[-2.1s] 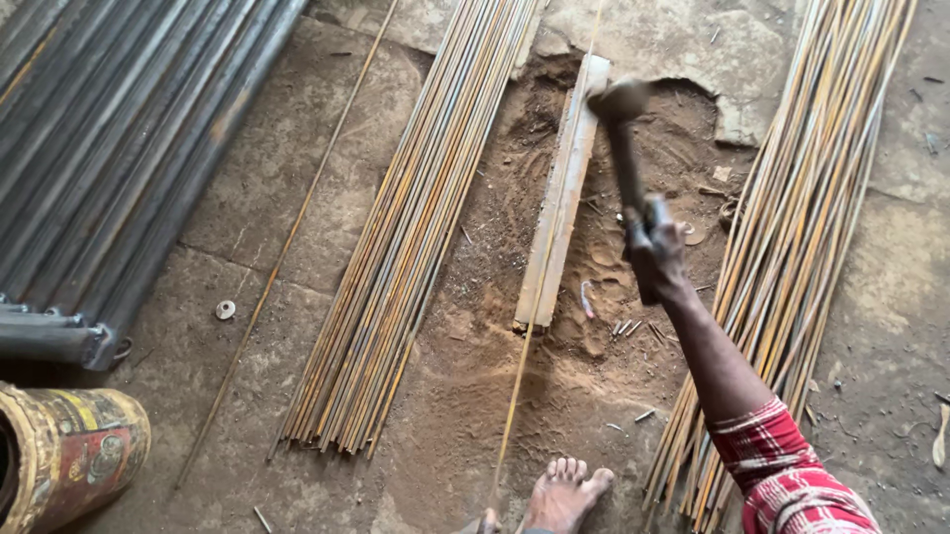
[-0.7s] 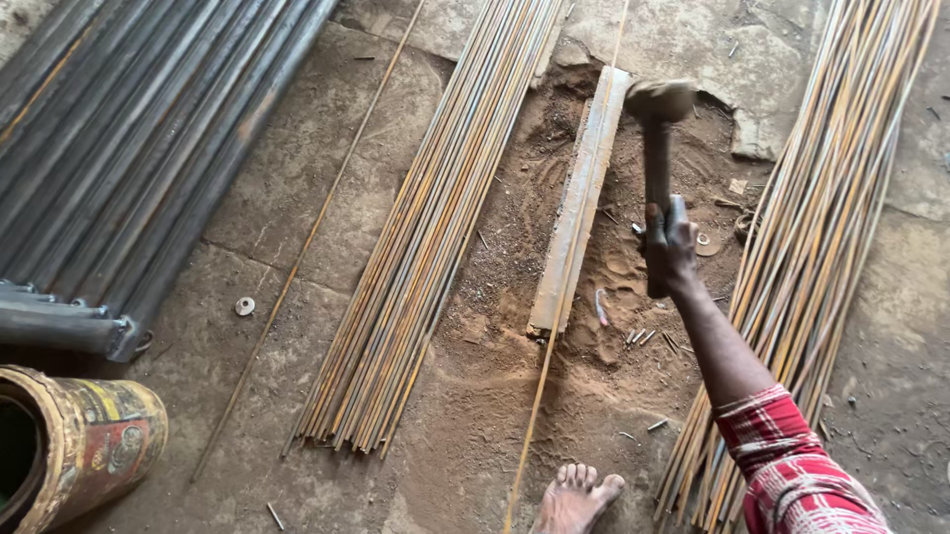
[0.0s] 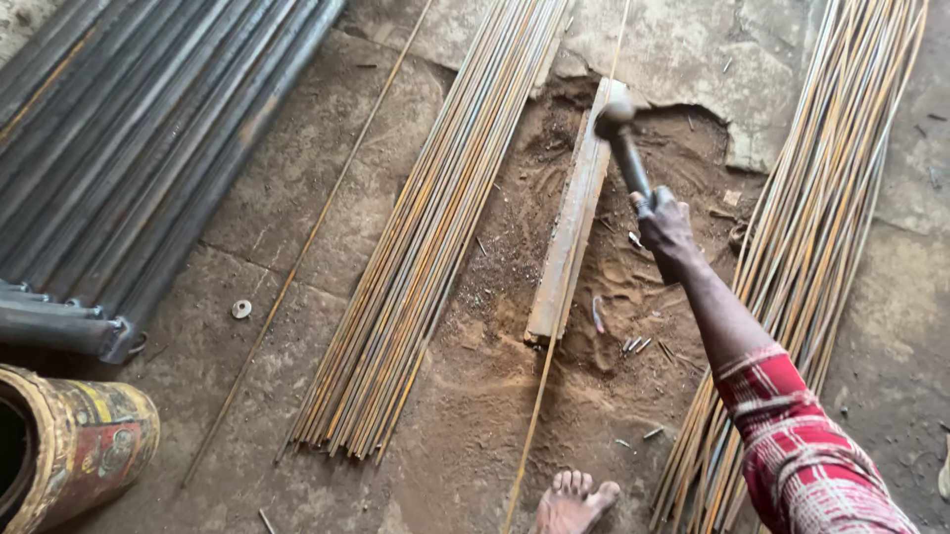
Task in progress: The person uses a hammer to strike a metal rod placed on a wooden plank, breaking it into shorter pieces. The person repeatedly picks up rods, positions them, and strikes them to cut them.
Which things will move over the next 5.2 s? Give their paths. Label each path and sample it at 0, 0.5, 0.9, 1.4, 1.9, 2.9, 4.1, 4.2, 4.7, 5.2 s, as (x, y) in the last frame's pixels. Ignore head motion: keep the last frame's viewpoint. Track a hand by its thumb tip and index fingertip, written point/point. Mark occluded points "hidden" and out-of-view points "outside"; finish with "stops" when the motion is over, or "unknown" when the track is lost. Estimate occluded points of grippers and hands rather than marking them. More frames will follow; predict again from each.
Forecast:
hammer with metal handle: (631, 166) (652, 151) (650, 146) (655, 134) (631, 171) (635, 288) (635, 292) (634, 287) (668, 226) (650, 194)
thin rusty metal rod: (570, 267) (570, 267) (570, 264) (574, 264) (574, 262) (668, 157) (590, 213) (581, 222) (584, 232) (585, 232)
left hand: (621, 486)/(586, 490) (624, 486)/(592, 495) (622, 490)/(595, 494) (610, 459)/(592, 486) (625, 482)/(589, 485) (638, 333)/(652, 333) (544, 411)/(561, 408) (532, 433)/(545, 435) (532, 443)/(543, 447) (534, 454)/(545, 459)
right hand: (638, 196)/(646, 208) (652, 189)/(655, 202) (651, 178)/(655, 191) (645, 185)/(648, 192) (635, 188)/(644, 198) (632, 311)/(635, 323) (634, 310)/(634, 327) (634, 308)/(633, 325) (660, 276)/(655, 277) (647, 238)/(647, 243)

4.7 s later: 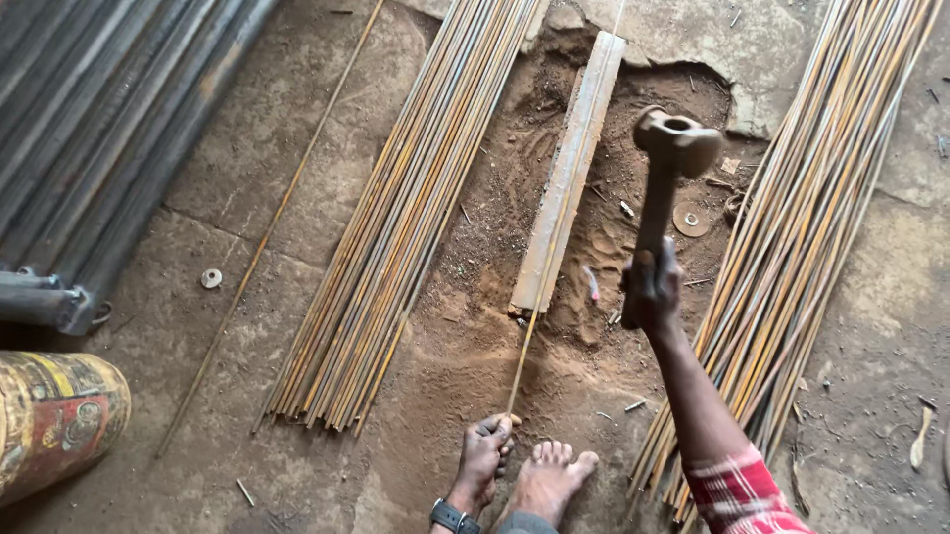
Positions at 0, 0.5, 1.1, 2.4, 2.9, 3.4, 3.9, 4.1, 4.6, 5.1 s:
hammer with metal handle: (656, 205) (639, 170) (638, 200) (625, 261) (665, 193) (654, 151) (627, 150) (644, 192) (634, 250) hidden
thin rusty metal rod: (568, 208) (570, 207) (572, 206) (579, 205) (556, 242) (558, 240) (561, 228) (574, 211) (717, 141) (751, 97)
left hand: (508, 422)/(518, 425) (509, 433)/(520, 437) (516, 427)/(521, 433) (523, 428)/(531, 436) (570, 477)/(582, 475) (588, 470)/(582, 470) (584, 469)/(593, 463) (514, 432)/(521, 444) (703, 333)/(723, 306) (728, 170)/(790, 155)
right hand: (645, 257)/(639, 257) (633, 216)/(633, 221) (638, 225)/(640, 237) (624, 278)/(627, 293) (655, 237)/(652, 237) (644, 195)/(643, 200) (634, 185)/(636, 185) (643, 218)/(639, 231) (634, 289)/(635, 300) (633, 293)/(635, 303)

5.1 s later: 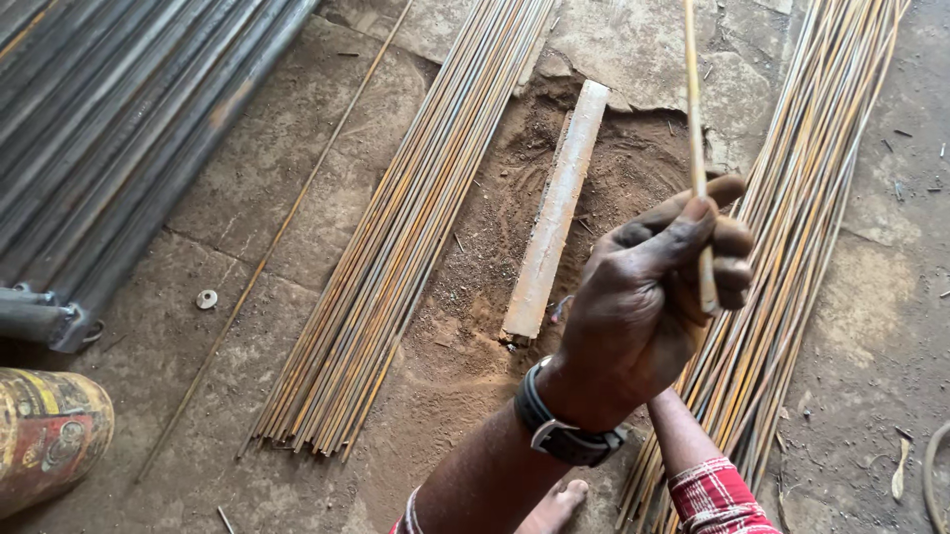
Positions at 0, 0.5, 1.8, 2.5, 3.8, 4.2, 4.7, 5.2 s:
hammer with metal handle: hidden hidden (623, 300) (617, 194) (619, 279) (607, 246) (616, 285) (613, 284)
thin rusty metal rod: (698, 148) (689, 157) (543, 300) (546, 298) (565, 240) (704, 173) (619, 185) (554, 225)
left hand: (681, 208)/(733, 196) (671, 203)/(723, 194) (561, 510)/(577, 504) (577, 508)/(572, 511) (546, 445)/(546, 456) (707, 233)/(747, 224) (587, 327)/(609, 327) (506, 393)/(512, 400)
right hand: (617, 324)/(619, 335) (616, 325)/(619, 335) (628, 321)/(624, 327) (619, 225)/(620, 234) (616, 294)/(624, 307) (616, 312)/(620, 320) (611, 302)/(613, 314) (613, 302)/(618, 316)

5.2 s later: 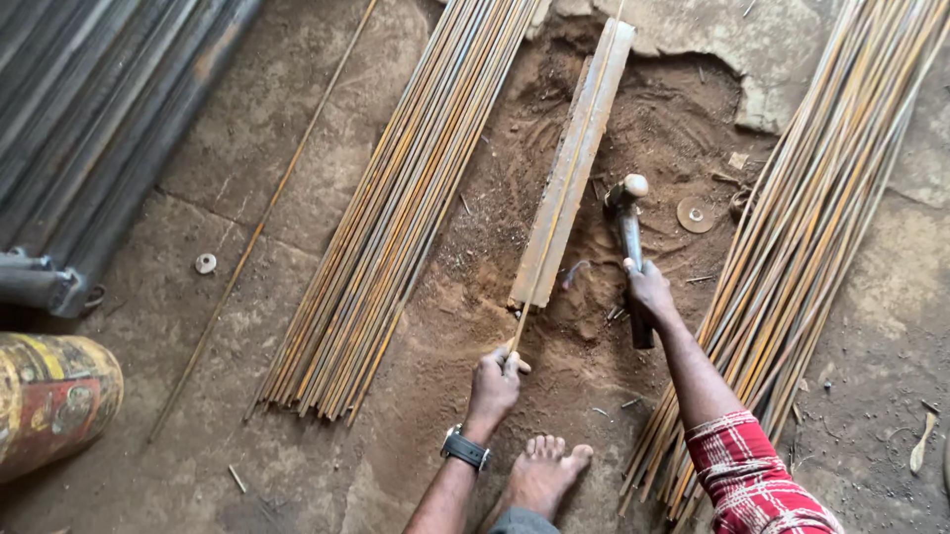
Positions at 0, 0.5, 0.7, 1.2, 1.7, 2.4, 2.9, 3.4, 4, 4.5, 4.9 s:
hammer with metal handle: (631, 242) (630, 243) (634, 244) (622, 316) (596, 287) (625, 220) (612, 221) (620, 287) (628, 387) (628, 284) (647, 244)
thin rusty metal rod: (570, 178) (577, 161) (579, 156) (576, 153) (581, 149) (585, 140) (590, 131) (611, 124) (748, 127) (581, 186) (574, 194)
left hand: (515, 353)/(521, 361) (530, 294)/(531, 293) (536, 284)/(533, 284) (533, 287)/(535, 284) (534, 283)/(536, 285) (534, 284)/(532, 285) (539, 284)/(530, 280) (570, 283)/(556, 270) (735, 183)/(779, 161) (516, 358)/(533, 364) (519, 354)/(510, 381)
right hand: (630, 261)/(635, 276) (631, 266)/(634, 276) (638, 268)/(633, 283) (628, 356)/(625, 353) (612, 327)/(616, 330) (622, 258)/(622, 257) (619, 249)/(620, 257) (620, 311)/(628, 318) (613, 311)/(617, 320) (627, 308)/(630, 321) (646, 283)/(641, 287)

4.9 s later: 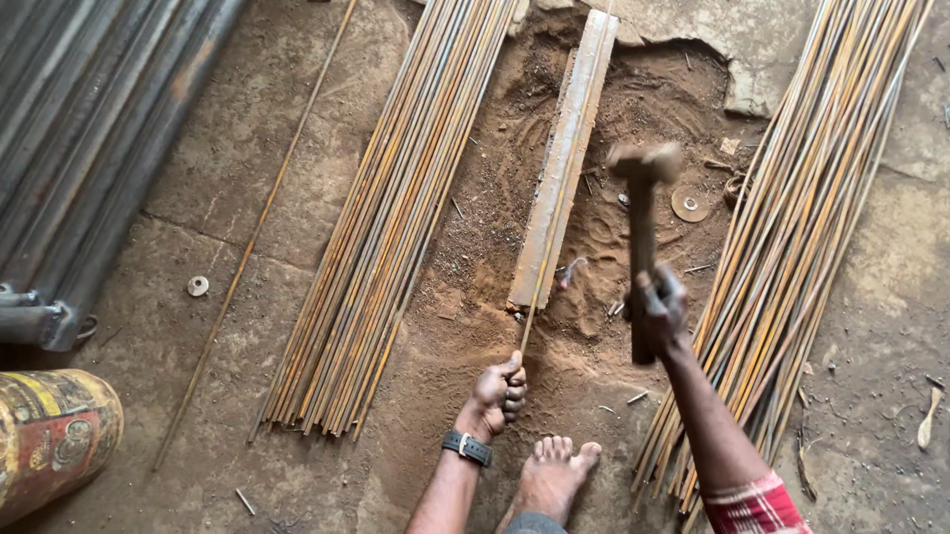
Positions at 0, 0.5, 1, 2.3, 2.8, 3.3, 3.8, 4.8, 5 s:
hammer with metal handle: (641, 234) (639, 177) (625, 259) (634, 247) (613, 173) (632, 211) (620, 214) (622, 264) (630, 262)
thin rusty metal rod: (564, 185) (565, 183) (591, 165) (551, 251) (547, 246) (556, 229) (748, 145) (574, 192) (560, 216)
left hand: (515, 352)/(508, 381) (515, 354)/(513, 383) (557, 356)/(569, 343) (590, 461)/(583, 445) (559, 457)/(592, 434) (546, 463)/(574, 430) (752, 242)/(792, 209) (522, 403)/(538, 403) (500, 436)/(515, 445)
right hand: (642, 274)/(637, 279) (635, 222)/(633, 224) (624, 281)/(631, 292) (637, 273)/(634, 281) (622, 205)/(625, 213) (633, 241)/(630, 253) (623, 284)/(624, 294) (618, 286)/(625, 301) (626, 283)/(628, 298)

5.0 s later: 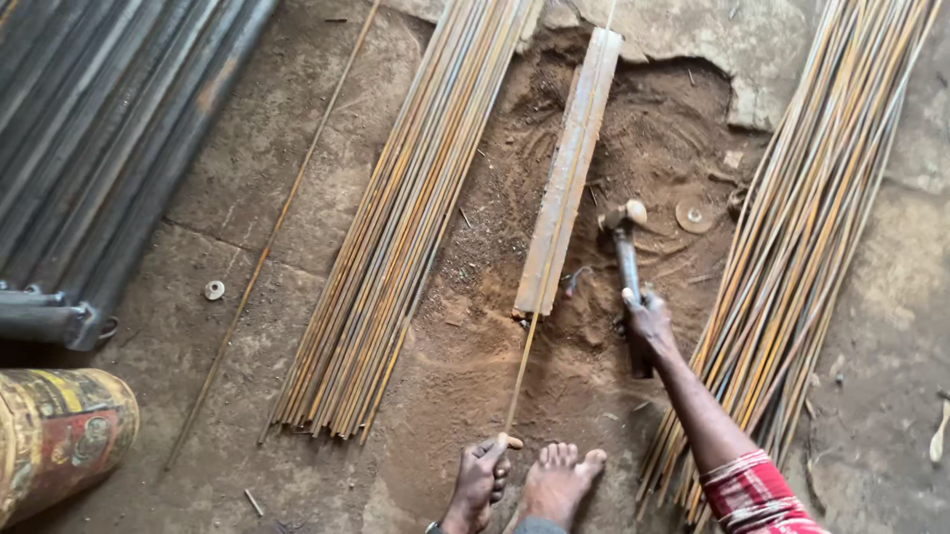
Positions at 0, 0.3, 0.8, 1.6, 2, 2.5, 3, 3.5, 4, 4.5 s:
hammer with metal handle: (628, 268) (641, 209) (624, 163) (622, 284) (607, 239) (623, 288) (628, 272) (616, 199) (629, 226) (619, 301)
thin rusty metal rod: (560, 223) (559, 225) (562, 218) (640, 156) (763, 109) (628, 156) (553, 252) (555, 256) (557, 245) (564, 195)
left hand: (502, 438)/(516, 447) (506, 440)/(516, 451) (505, 443)/(516, 454) (623, 313)/(645, 313) (765, 117)/(819, 107) (597, 308)/(619, 319) (575, 465)/(589, 449) (555, 476)/(591, 454) (568, 471)/(584, 462) (524, 348)/(525, 367)
right hand: (625, 288)/(627, 304) (636, 252)/(635, 254) (623, 202)/(635, 203) (619, 303)/(611, 310) (618, 302)/(615, 309) (611, 308)/(608, 317) (634, 287)/(623, 297) (622, 225)/(624, 235) (626, 245)/(625, 257) (603, 328)/(621, 335)

